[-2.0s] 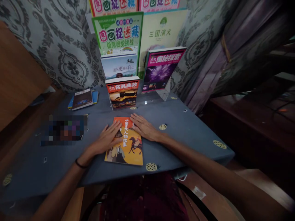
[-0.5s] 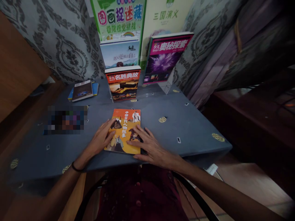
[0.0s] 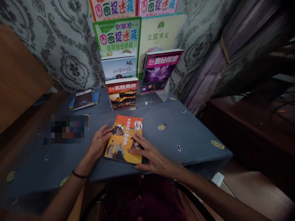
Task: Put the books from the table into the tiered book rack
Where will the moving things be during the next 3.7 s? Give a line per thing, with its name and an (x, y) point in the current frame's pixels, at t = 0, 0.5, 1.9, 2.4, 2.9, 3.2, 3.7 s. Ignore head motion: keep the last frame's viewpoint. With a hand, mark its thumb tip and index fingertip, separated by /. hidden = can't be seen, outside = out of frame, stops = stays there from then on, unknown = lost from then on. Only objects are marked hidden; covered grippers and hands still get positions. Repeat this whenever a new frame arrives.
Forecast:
orange book with illustrated historical figures: (125, 139) (128, 138) (154, 109) (176, 64) (168, 75) (163, 95) (170, 74)
left hand: (114, 132)/(110, 125) (117, 133)/(117, 129) (145, 107)/(142, 100) (160, 75)/(162, 65) (156, 83)/(157, 76) (152, 96)/(153, 93) (155, 75)/(156, 74)
right hand: (135, 168)/(128, 151) (138, 150)/(132, 137) (170, 106)/(162, 104) (188, 68)/(184, 63) (181, 76)/(178, 73) (177, 94)/(173, 90) (183, 75)/(180, 67)

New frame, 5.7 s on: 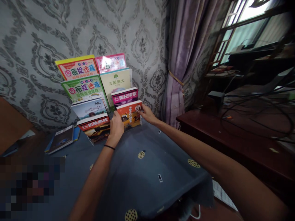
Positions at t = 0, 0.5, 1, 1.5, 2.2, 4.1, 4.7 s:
blue book with Earth cover: (37, 182) (37, 182) (37, 182) (37, 182) (37, 182) (32, 190) (44, 204)
left hand: (119, 118)/(120, 114) (120, 122)/(119, 117) (119, 118)/(119, 118) (119, 117)/(119, 117) (119, 119)/(121, 119) (58, 179)/(53, 171) (59, 197)/(67, 182)

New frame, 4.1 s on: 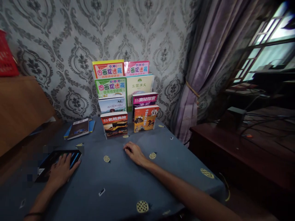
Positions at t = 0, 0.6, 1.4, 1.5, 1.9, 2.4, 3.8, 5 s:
blue book with Earth cover: (58, 165) (70, 179) (103, 174) (102, 176) (101, 170) (87, 166) (95, 171) (98, 171)
left hand: (76, 162)/(71, 154) (79, 177)/(84, 166) (115, 187)/(121, 175) (112, 179)/(117, 168) (100, 154)/(102, 148) (84, 150)/(86, 151) (89, 154)/(89, 156) (90, 153)/(91, 153)
right hand: (126, 150)/(123, 150) (126, 154)/(123, 155) (119, 164)/(116, 158) (119, 165)/(115, 160) (118, 179)/(113, 162) (107, 174)/(106, 167) (100, 170)/(96, 167) (96, 209)/(95, 182)

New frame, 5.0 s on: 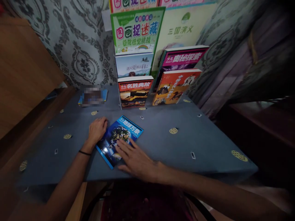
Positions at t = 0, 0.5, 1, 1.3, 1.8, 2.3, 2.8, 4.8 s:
blue book with Earth cover: (119, 141) (120, 138) (111, 134) (111, 134) (111, 136) (113, 135) (110, 136) (111, 127)
left hand: (106, 122)/(107, 122) (107, 128)/(109, 127) (103, 143)/(108, 136) (107, 130)/(107, 121) (103, 114)/(102, 112) (101, 115)/(102, 113) (101, 115)/(102, 113) unknown
right hand: (117, 168)/(114, 147) (113, 157)/(108, 151) (123, 155)/(117, 148) (123, 153)/(117, 147) (119, 141)/(113, 134) (116, 124)/(114, 117) (110, 148)/(108, 135) (124, 130)/(121, 122)

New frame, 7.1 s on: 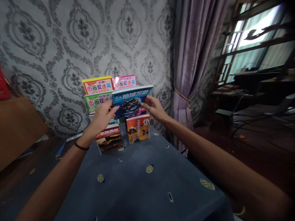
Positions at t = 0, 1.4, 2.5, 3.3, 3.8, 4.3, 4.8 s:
blue book with Earth cover: (130, 103) (136, 108) (136, 109) (136, 110) (136, 110) (137, 110) (133, 111)
left hand: (119, 107)/(117, 111) (127, 112)/(125, 115) (127, 114)/(127, 115) (124, 109)/(126, 102) (123, 108)/(127, 104) (106, 114)/(106, 109) (105, 114)/(106, 109)
right hand: (140, 104)/(137, 100) (143, 109)/(144, 108) unknown

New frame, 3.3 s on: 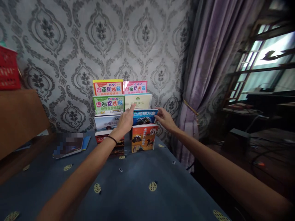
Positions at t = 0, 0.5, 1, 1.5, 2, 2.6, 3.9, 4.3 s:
blue book with Earth cover: (144, 118) (144, 118) (144, 118) (142, 118) (142, 112) (135, 114) (131, 113) (147, 95)
left hand: (131, 115)/(135, 108) (131, 114)/(135, 110) (112, 118)/(112, 113) (111, 118)/(112, 112) (111, 118)/(113, 113) (113, 116)/(113, 112) (110, 117)/(113, 113) (109, 120)/(111, 115)
right hand: (154, 116)/(154, 112) (154, 114)/(153, 110) (150, 115)/(153, 115) (148, 113)/(148, 113) (150, 103)/(149, 105) (143, 106)/(141, 110) (142, 105)/(141, 110) (163, 90)/(160, 91)

